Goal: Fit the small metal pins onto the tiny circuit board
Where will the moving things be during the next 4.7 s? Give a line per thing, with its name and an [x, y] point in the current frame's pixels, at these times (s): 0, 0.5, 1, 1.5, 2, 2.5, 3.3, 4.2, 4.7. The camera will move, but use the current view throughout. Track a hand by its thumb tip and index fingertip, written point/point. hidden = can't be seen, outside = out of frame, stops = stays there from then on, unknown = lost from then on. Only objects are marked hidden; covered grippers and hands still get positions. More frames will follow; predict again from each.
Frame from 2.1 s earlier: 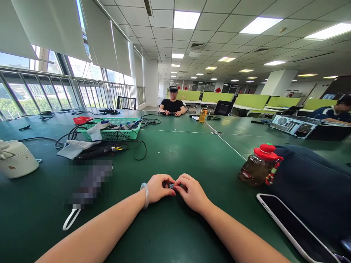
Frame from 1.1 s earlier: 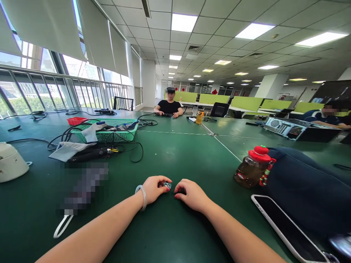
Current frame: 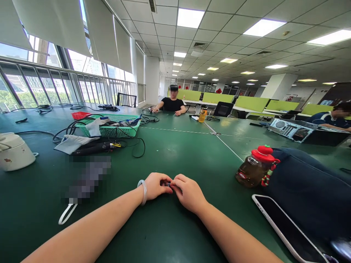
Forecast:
left hand: [173, 192]/[174, 186] [171, 184]/[171, 178] [170, 185]/[171, 179] [173, 187]/[171, 180] [173, 187]/[172, 179] [172, 188]/[172, 180] [174, 184]/[173, 179] [174, 185]/[173, 180] [174, 188]/[173, 181]
right hand: [174, 186]/[170, 187] [176, 185]/[173, 184] [175, 188]/[174, 190] [175, 183]/[174, 185] [175, 182]/[174, 184] [175, 182]/[175, 183] [182, 194]/[183, 193] [181, 188]/[179, 190] [181, 180]/[178, 183]

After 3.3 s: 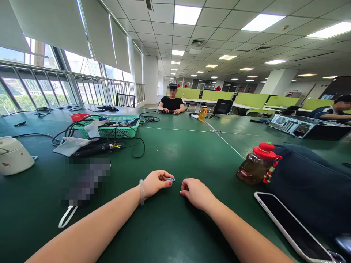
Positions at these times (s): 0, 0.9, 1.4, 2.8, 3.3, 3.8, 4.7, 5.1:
tiny blue circuit board: [171, 179] [171, 180] [171, 180] [171, 183] hidden hidden [151, 168] [171, 179]
left hand: [174, 184]/[174, 179] [175, 185]/[173, 179] [175, 188]/[174, 181] [175, 186]/[178, 179] [138, 165]/[143, 162] [130, 165]/[132, 164] [153, 168]/[154, 169] [174, 180]/[173, 185]
right hand: [183, 193]/[184, 192] [181, 187]/[180, 190] [181, 179]/[179, 182] [171, 188]/[175, 186] [175, 184]/[177, 186] [178, 182]/[177, 186] [175, 188]/[174, 185] [174, 188]/[175, 186]

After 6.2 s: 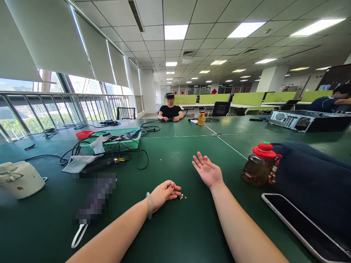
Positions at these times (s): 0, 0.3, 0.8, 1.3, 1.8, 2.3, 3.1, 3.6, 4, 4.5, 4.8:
right hand: [205, 162]/[205, 162] [205, 167]/[208, 166] [203, 167]/[204, 159] [205, 168]/[209, 166] [201, 171]/[201, 162] [205, 170]/[209, 166] [201, 164]/[199, 160] [203, 170]/[205, 164] stops

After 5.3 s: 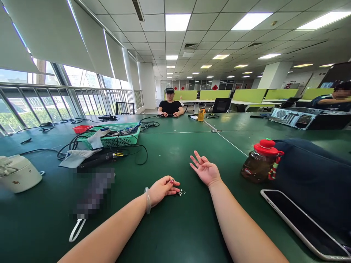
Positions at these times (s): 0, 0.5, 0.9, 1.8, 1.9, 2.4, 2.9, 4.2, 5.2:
tiny blue circuit board: [172, 181] [171, 183] [181, 194] [165, 178] [165, 180] [161, 173] [163, 175] [169, 180] [170, 178]
left hand: [177, 180]/[176, 185] [177, 180]/[176, 185] [184, 195]/[186, 198] [167, 173]/[168, 176] [167, 173]/[168, 177] [163, 170]/[166, 170] [165, 171]/[165, 171] [174, 184]/[168, 177] [173, 180]/[170, 177]
right hand: [202, 167]/[205, 162] [202, 167]/[204, 161] [197, 169]/[197, 163] [169, 192]/[169, 187] [168, 193]/[168, 187] [166, 186]/[167, 184] [170, 174]/[170, 175] [175, 180]/[170, 179] [175, 181]/[171, 180]

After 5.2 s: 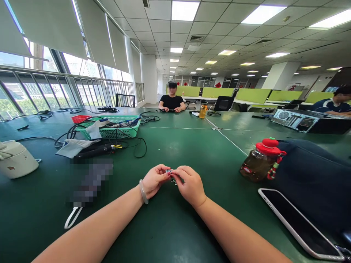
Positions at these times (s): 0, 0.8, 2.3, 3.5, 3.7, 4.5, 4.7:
left hand: [172, 173]/[169, 171] [171, 173]/[167, 170] [175, 177]/[177, 170] [173, 177]/[177, 168] [172, 178]/[176, 168] [168, 175]/[172, 171] [169, 175]/[172, 171]
right hand: [174, 175]/[170, 173] [178, 182]/[177, 184] [175, 174]/[176, 176] [174, 175]/[175, 177] [174, 177]/[175, 178] [177, 182]/[175, 181] [200, 161]/[211, 142]

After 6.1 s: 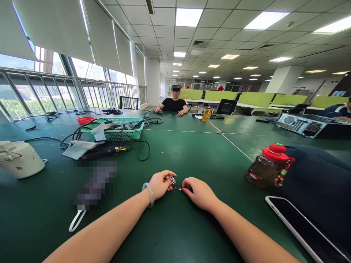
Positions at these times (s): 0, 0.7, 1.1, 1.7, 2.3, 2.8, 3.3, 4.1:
right hand: [185, 189]/[185, 190] [236, 174]/[249, 138] [214, 173]/[233, 138] [187, 193]/[185, 187] [186, 188]/[185, 189] [293, 184]/[348, 124] [183, 189]/[181, 179] [184, 186]/[182, 188]

